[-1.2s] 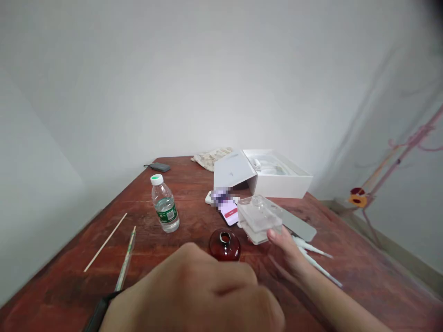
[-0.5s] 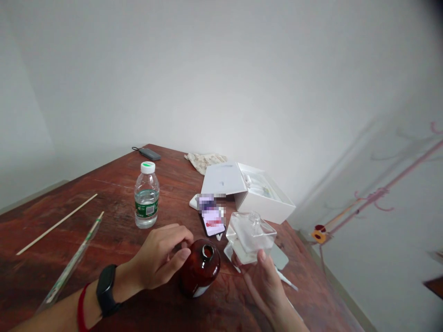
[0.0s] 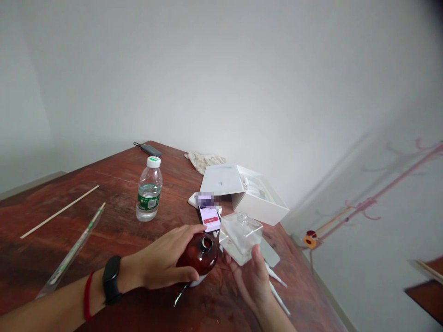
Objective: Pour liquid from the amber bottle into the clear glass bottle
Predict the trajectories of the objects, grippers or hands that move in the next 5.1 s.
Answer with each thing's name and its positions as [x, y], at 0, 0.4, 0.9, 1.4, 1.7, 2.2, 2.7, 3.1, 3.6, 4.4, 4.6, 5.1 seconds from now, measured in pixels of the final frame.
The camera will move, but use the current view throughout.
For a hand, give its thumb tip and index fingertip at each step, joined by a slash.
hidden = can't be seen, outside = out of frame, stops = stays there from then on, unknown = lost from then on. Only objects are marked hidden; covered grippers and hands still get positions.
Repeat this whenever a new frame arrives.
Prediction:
clear square glass bottle: [241, 234] [239, 239] [236, 239] [235, 241] [235, 240] [237, 240] stops
left hand: [199, 279]/[207, 230] [206, 298]/[212, 246] [205, 294]/[211, 246] [203, 296]/[209, 247] [205, 296]/[208, 248] [204, 293]/[210, 249] [205, 293]/[209, 248] [203, 292]/[207, 246] [205, 291]/[209, 248] [205, 276]/[212, 241] [204, 273]/[212, 241] [206, 270]/[209, 244]
right hand: [252, 244]/[238, 237] [257, 242]/[237, 236] [254, 239]/[232, 237] [251, 238]/[232, 234] [251, 238]/[233, 234] [254, 239]/[233, 234] [259, 240]/[243, 226] [259, 238]/[243, 224] [257, 237]/[236, 229] [258, 236]/[241, 225] [255, 238]/[241, 224] [253, 246]/[243, 217]

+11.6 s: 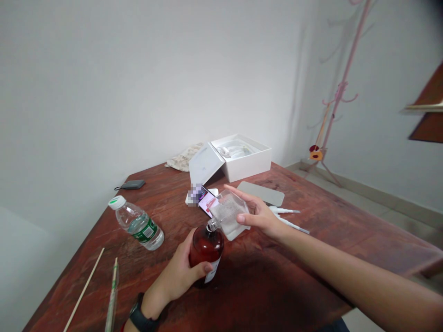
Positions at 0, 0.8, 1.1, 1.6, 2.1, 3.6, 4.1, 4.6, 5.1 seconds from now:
left hand: [214, 266]/[210, 228] [215, 265]/[211, 229] [216, 266]/[212, 228] [217, 266]/[212, 228] [217, 267]/[213, 229] [219, 271]/[216, 230] [222, 276]/[215, 235] [222, 276]/[214, 235] [222, 280]/[215, 236]
right hand: [234, 219]/[223, 188] [234, 217]/[222, 187] [235, 218]/[224, 187] [234, 218]/[224, 186] [233, 220]/[233, 193] [236, 222]/[233, 196] [242, 224]/[237, 196] [243, 225]/[238, 196] [243, 229]/[237, 197]

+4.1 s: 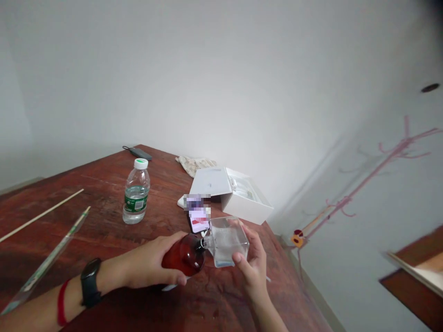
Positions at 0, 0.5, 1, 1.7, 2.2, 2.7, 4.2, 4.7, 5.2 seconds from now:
left hand: [190, 288]/[196, 247] [189, 289]/[195, 247] [188, 293]/[196, 249] [188, 292]/[197, 246] [187, 292]/[197, 246] [188, 293]/[198, 248] [185, 296]/[197, 246] [183, 295]/[196, 248] [183, 288]/[190, 249]
right hand: [231, 254]/[238, 227] [231, 256]/[238, 228] [232, 259]/[238, 229] [233, 259]/[238, 227] [234, 260]/[238, 227] [234, 260]/[240, 227] [233, 261]/[238, 227] [232, 260]/[238, 226] [227, 248]/[231, 219]

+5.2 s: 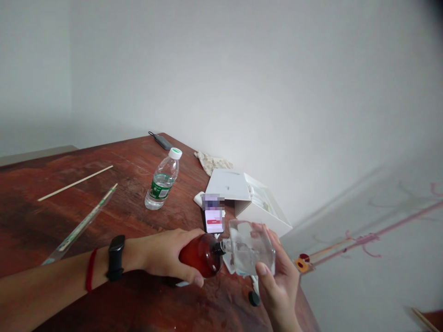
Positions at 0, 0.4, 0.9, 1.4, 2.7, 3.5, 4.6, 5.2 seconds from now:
amber bottle: [197, 257] [196, 255] [194, 254] [196, 254] [191, 255] [181, 258] [184, 257] [185, 256]
clear square glass bottle: [250, 248] [247, 242] [244, 236] [244, 235] [236, 232] [218, 233] [222, 253] [232, 249]
left hand: [202, 290]/[208, 250] [201, 286]/[206, 249] [200, 282]/[203, 249] [200, 285]/[203, 250] [192, 293]/[200, 249] [167, 317]/[202, 259] [170, 316]/[203, 258] [168, 289]/[199, 249]
right hand: [253, 261]/[258, 231] [252, 252]/[255, 222] [246, 245]/[250, 216] [246, 245]/[251, 216] [238, 240]/[239, 209] [219, 247]/[218, 206] [218, 277]/[227, 229] [242, 266]/[226, 240]

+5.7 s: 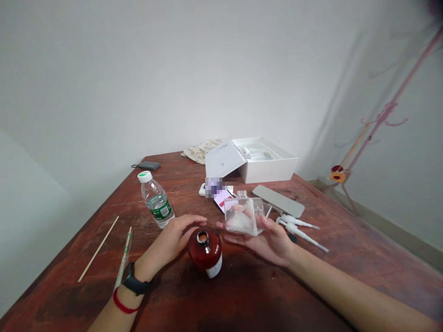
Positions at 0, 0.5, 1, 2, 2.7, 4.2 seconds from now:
clear square glass bottle: [244, 216] [231, 216] [232, 219] [253, 200] [242, 214] [227, 227]
left hand: [199, 227]/[208, 224] [212, 233]/[217, 229] [214, 237]/[215, 239] [193, 217]/[190, 233] [198, 227]/[203, 219] [200, 234]/[206, 224]
right hand: [259, 217]/[232, 210] [246, 218]/[224, 217] [249, 221]/[227, 220] [259, 210]/[251, 195] [240, 228]/[237, 202] [228, 243]/[228, 208]

